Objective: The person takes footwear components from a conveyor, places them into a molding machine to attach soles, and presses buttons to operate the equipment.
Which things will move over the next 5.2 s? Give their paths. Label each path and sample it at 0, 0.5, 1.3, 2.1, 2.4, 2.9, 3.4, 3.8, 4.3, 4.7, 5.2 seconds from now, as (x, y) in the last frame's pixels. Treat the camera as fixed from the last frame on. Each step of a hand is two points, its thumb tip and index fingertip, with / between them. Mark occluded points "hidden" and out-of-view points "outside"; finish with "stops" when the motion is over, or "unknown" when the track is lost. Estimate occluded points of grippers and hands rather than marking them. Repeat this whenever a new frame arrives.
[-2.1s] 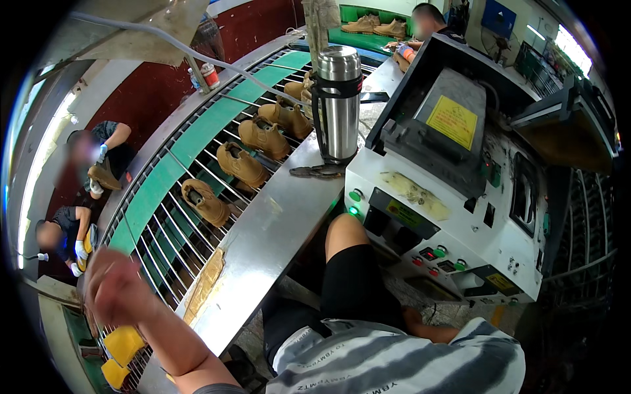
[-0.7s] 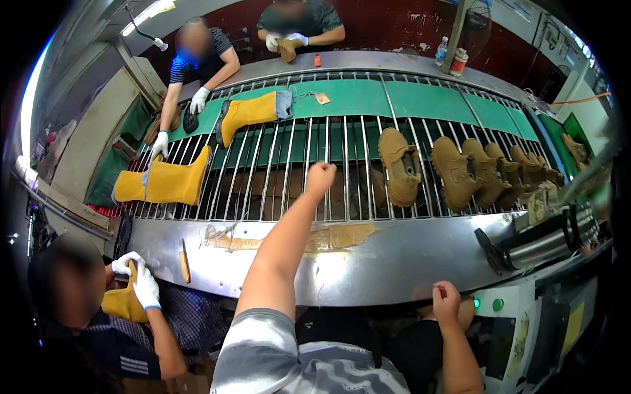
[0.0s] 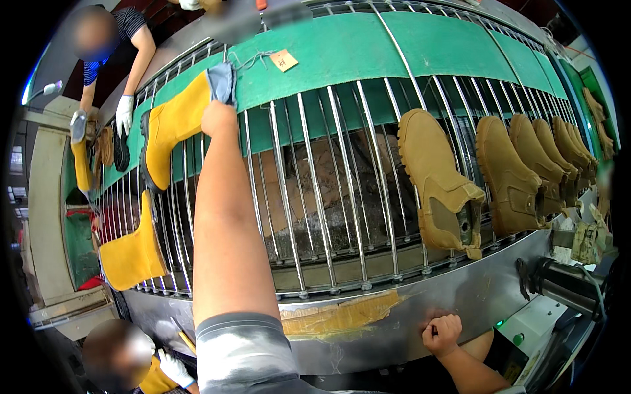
yellow rubber boot with gray cuff: (179, 118) (175, 194) outside hidden outside outside outside outside outside outside outside
left hand: (228, 105)/(220, 111) (183, 170)/(177, 181) unknown
right hand: (432, 326)/(433, 328) (424, 324)/(428, 326) outside outside outside outside outside outside/(427, 391) outside outside outside

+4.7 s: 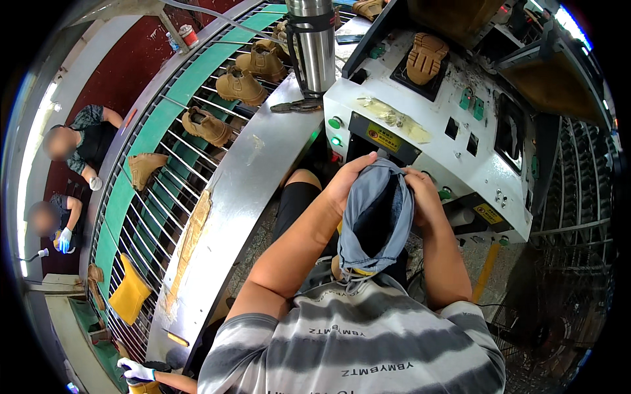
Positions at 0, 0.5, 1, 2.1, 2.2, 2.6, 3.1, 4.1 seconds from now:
yellow rubber boot with gray cuff: (375, 219) (354, 225) (378, 228) (370, 229) (380, 226) (395, 188) (490, 155) (535, 122)
left hand: (374, 154)/(387, 165) (360, 175)/(355, 180) (346, 244)/(371, 229) (345, 220)/(353, 224) (358, 214)/(369, 217) (405, 174)/(427, 154) (403, 129)/(404, 124) (467, 164)/(467, 158)
right hand: (403, 176)/(391, 173) (386, 190)/(379, 183) (410, 256)/(418, 235) (394, 278)/(396, 269) (409, 236)/(417, 220) (391, 215)/(361, 205) (533, 189)/(533, 161) (551, 95)/(558, 98)

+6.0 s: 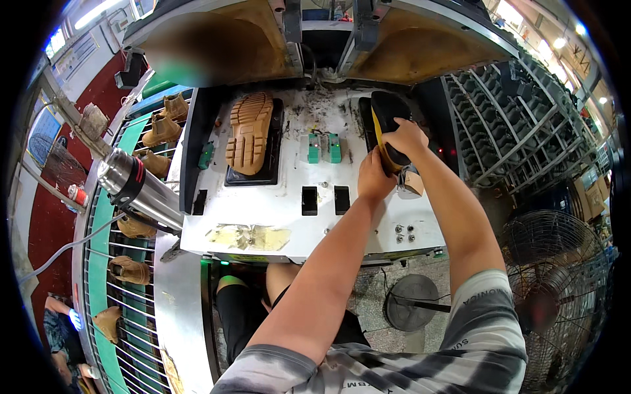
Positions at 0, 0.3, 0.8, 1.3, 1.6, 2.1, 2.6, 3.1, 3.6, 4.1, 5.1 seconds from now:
left hand: (390, 174)/(375, 145) (391, 175)/(378, 140) (392, 171)/(387, 143) (390, 169)/(383, 144) (390, 168)/(380, 144) (390, 170)/(382, 145) (390, 170)/(382, 144) (390, 169)/(385, 143) (382, 249)/(380, 240) (339, 275)/(340, 276) (262, 264)/(264, 263)
right hand: (384, 140)/(396, 118) (389, 147)/(399, 132) (371, 228)/(378, 220) (362, 187)/(369, 183) (361, 187)/(368, 183) (363, 184)/(369, 179) (363, 182)/(368, 177) (365, 185)/(371, 181) (405, 275)/(403, 276) (409, 264)/(412, 267) (255, 130)/(266, 92)

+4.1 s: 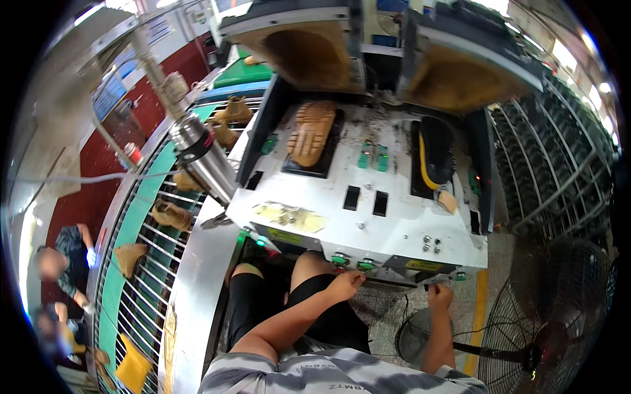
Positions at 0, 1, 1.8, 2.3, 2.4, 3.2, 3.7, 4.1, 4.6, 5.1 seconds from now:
tan work shoe: (311, 132) (317, 127) (175, 255) (157, 249) (157, 248) (161, 249) (164, 244) stops
tan work shoe: (129, 258) (129, 258) (129, 258) (129, 258) (129, 258) (125, 254) (121, 281) (170, 295) (268, 140) (278, 138)
left hand: (363, 279)/(363, 281) (294, 254)/(297, 254) (168, 284)/(172, 269) (166, 248)/(155, 256) (168, 247)/(155, 254) (142, 246)/(142, 239) (104, 278)/(98, 281) (164, 256)/(185, 249) (221, 256)/(221, 262) (220, 258)/(220, 264)
right hand: (431, 286)/(433, 291) (316, 131)/(331, 100) (198, 280)/(195, 258) (205, 286)/(204, 279) (200, 284)/(198, 274) (174, 270)/(170, 250) (167, 255)/(171, 248) (219, 279)/(201, 293) (318, 128)/(342, 100) (308, 129)/(337, 118)

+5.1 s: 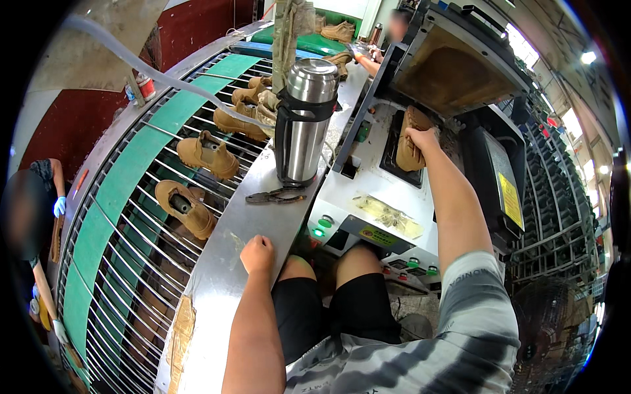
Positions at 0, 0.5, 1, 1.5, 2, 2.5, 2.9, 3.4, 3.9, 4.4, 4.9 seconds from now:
yellow rubber boot with gray cuff: hidden hidden (496, 205) (488, 192) (505, 191) (513, 210) (503, 178) (515, 229) (358, 247) (125, 262) (149, 229)
tan work shoe: (414, 138) (418, 137) (434, 154) stops
left hand: (265, 237)/(262, 244) (259, 237)/(257, 244) (279, 233)/(276, 228) (320, 234)/(307, 224) (316, 262)/(318, 259) (335, 289)/(332, 284) (331, 283)/(331, 281) (400, 299)/(396, 284) (345, 306)/(344, 261) (124, 279)/(114, 268) (168, 244)/(156, 246)
right hand: (407, 131)/(426, 131) (397, 141)/(412, 135) (429, 220)/(434, 208) (484, 193)/(504, 187) (512, 200)/(530, 190) (507, 232)/(525, 229) (523, 174)/(538, 166) (524, 271)/(542, 260) (411, 328)/(422, 274) (358, 296)/(357, 291) (393, 302)/(392, 298)

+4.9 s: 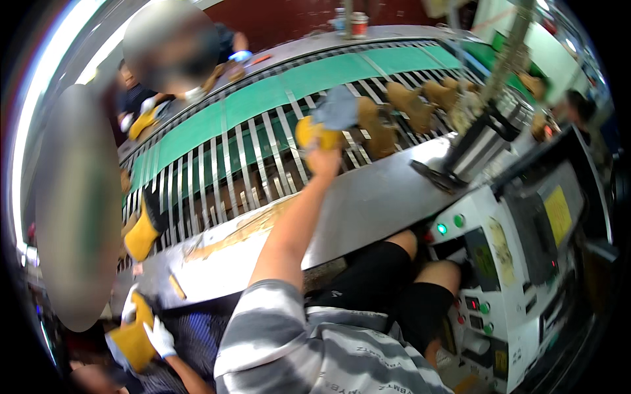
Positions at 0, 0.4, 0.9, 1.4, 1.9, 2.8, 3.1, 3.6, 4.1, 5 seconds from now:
yellow rubber boot with gray cuff: (323, 123) (373, 129) stops
yellow rubber boot with gray cuff: (144, 230) (144, 230) (145, 229) (144, 211) (154, 180) (427, 258) (423, 263) (436, 289) (431, 290) (415, 268)
left hand: (336, 142)/(324, 136) (336, 181)/(333, 179) (158, 229)/(162, 236) (164, 211)/(156, 220) (160, 184)/(160, 192) (397, 275)/(396, 259) (364, 275)/(373, 261) (370, 264)/(386, 266) (359, 270)/(379, 266) (384, 212)/(378, 203)
right hand: (432, 336)/(434, 334) (422, 271)/(424, 264) (289, 238)/(290, 237) (289, 239)/(289, 237) (288, 239)/(289, 238) (430, 240)/(442, 227) (455, 242)/(456, 236) (414, 269)/(424, 250) (428, 263)/(437, 245) (432, 207)/(432, 198)

